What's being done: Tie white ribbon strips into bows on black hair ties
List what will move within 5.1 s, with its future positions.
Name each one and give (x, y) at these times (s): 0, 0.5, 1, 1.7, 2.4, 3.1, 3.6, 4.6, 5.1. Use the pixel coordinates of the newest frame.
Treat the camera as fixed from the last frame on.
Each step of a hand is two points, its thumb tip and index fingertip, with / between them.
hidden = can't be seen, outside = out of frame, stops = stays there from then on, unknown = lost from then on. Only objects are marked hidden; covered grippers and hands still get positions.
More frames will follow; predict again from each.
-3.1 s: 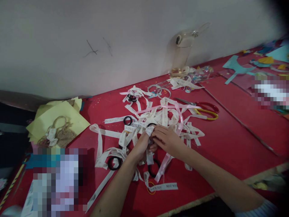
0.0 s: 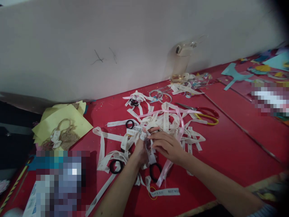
white ribbon bow on black hair tie: (145, 137) (147, 137) (146, 137) (147, 136) (150, 137) (151, 136) stops
left hand: (145, 129)/(155, 128) (151, 129)/(156, 125) (148, 128)/(159, 130) (150, 128)/(162, 135) (151, 130)/(156, 148) (150, 130)/(153, 150) (155, 131)/(156, 145) (156, 132)/(153, 143) (156, 131)/(153, 143)
right hand: (155, 147)/(153, 147) (155, 141)/(151, 140) (156, 140)/(151, 138) (157, 144)/(153, 144) (162, 143)/(160, 143) (161, 137)/(158, 137) (157, 142)/(155, 141) (156, 143)/(153, 142) (155, 143)/(153, 143)

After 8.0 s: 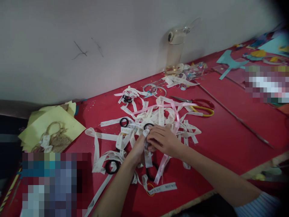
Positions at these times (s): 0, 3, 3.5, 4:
left hand: (151, 129)/(149, 138) (146, 126)/(154, 130) (144, 126)/(150, 136) (144, 126)/(148, 142)
right hand: (149, 142)/(147, 141) (149, 140)/(146, 139) (150, 140)/(147, 141) (149, 136)/(146, 135)

